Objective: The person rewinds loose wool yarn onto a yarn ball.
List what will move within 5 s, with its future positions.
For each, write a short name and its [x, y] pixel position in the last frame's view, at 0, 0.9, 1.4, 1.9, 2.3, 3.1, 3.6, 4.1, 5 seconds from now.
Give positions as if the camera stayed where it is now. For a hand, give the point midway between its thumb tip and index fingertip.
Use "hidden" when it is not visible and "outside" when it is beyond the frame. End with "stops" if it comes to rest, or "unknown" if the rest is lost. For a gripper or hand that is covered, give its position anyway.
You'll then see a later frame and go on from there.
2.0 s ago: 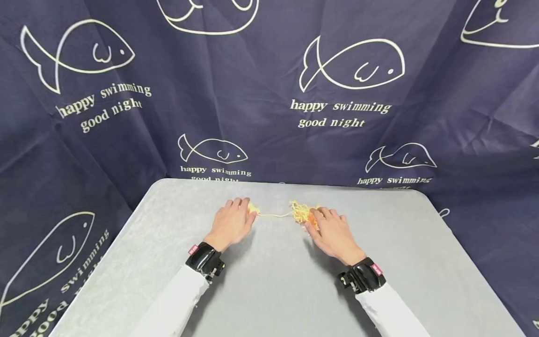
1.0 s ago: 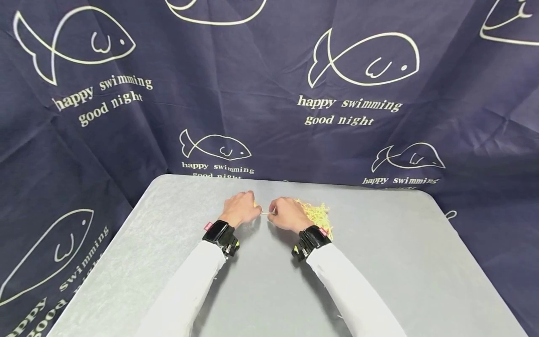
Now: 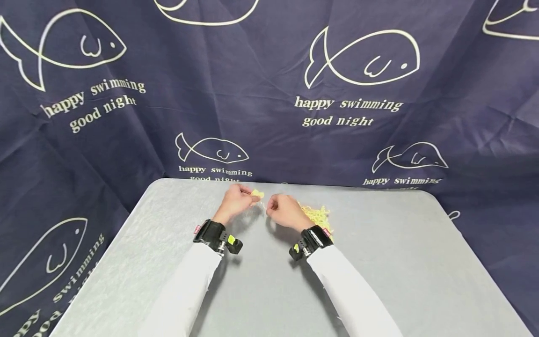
small pale yellow yarn ball: [257, 195] [259, 177] [238, 165] [254, 172] [264, 177] [253, 168] [263, 168] [251, 156] [252, 163]
left hand: [254, 196] [251, 174] [231, 164] [250, 174] [259, 178] [247, 164] [259, 166] [246, 158] [248, 163]
right hand: [266, 213] [266, 202] [309, 224] [299, 204] [264, 191] [291, 197] [294, 183] [296, 186] [300, 181]

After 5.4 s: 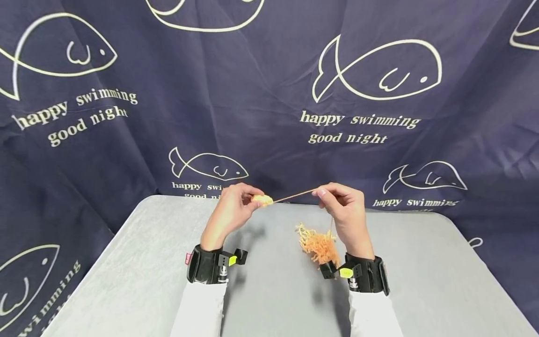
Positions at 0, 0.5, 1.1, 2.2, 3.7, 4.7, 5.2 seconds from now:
small pale yellow yarn ball: [263, 200] [278, 241] [280, 212] [269, 183] [278, 212] [275, 196] [279, 237]
loose yellow-orange yarn: [318, 245] [319, 247] [320, 249] [318, 256] [323, 261] [324, 265] [325, 258]
left hand: [259, 202] [274, 244] [273, 214] [259, 187] [275, 215] [270, 199] [277, 238]
right hand: [315, 193] [328, 184] [303, 201] [290, 225] [290, 220] [283, 229] [309, 207]

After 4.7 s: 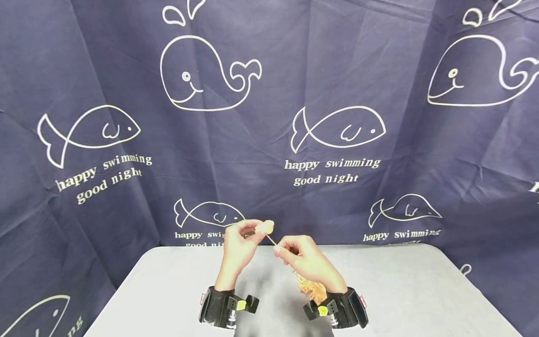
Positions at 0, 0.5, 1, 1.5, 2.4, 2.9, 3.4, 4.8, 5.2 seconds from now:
small pale yellow yarn ball: [266, 227] [272, 265] [272, 226] [267, 232] [266, 216] [273, 240] [285, 274] [285, 269] [265, 215]
left hand: [262, 230] [270, 267] [263, 230] [264, 234] [258, 222] [269, 242] [279, 273] [278, 268] [256, 220]
right hand: [274, 256] [296, 235] [283, 250] [281, 251] [281, 255] [292, 243] [305, 225] [302, 229] [283, 254]

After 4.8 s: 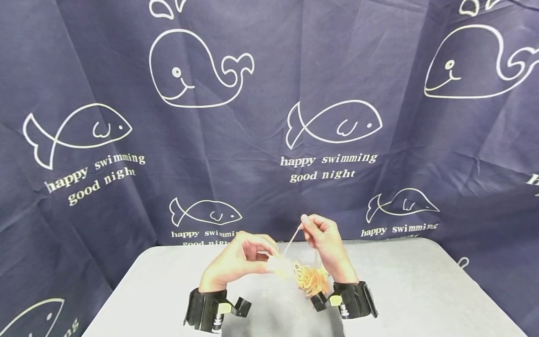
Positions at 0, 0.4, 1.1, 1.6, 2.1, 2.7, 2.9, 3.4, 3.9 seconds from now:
small pale yellow yarn ball: [280, 268] [260, 213] [279, 253] [275, 231] [264, 219] [287, 267] [286, 253] [256, 208] [264, 218]
left hand: [274, 267] [251, 219] [275, 256] [267, 234] [259, 221] [281, 267] [278, 254] [250, 213] [258, 222]
right hand: [298, 226] [279, 252] [292, 235] [283, 242] [278, 255] [297, 230] [290, 236] [277, 254] [283, 249]

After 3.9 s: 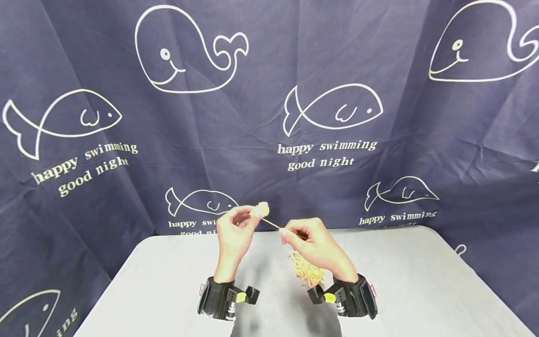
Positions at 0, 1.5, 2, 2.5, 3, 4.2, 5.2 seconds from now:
small pale yellow yarn ball: [261, 210] [270, 211] [260, 203] [264, 208] [285, 249] [273, 225] [265, 205]
left hand: [254, 213] [262, 211] [252, 203] [263, 209] [280, 250] [269, 228] [260, 207]
right hand: [280, 241] [280, 228] [274, 232] [274, 238] [294, 219] [284, 229] [275, 236]

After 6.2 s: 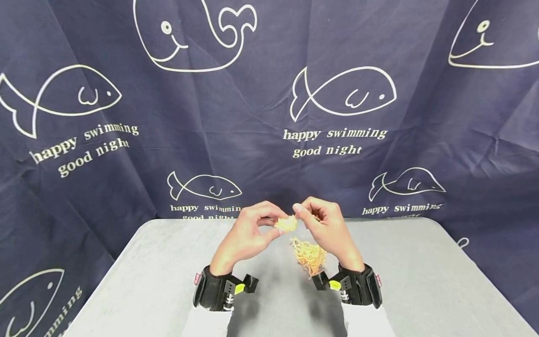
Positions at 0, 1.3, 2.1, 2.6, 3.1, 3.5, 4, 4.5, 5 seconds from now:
small pale yellow yarn ball: [286, 224] [274, 206] [284, 220] [269, 198] [287, 243] [287, 228] [268, 196] [287, 234] [289, 224]
left hand: [284, 227] [272, 209] [277, 222] [264, 200] [281, 243] [280, 229] [263, 198] [283, 234] [281, 226]
right hand: [294, 216] [284, 227] [286, 219] [278, 230] [291, 217] [287, 221] [281, 231] [297, 211] [289, 217]

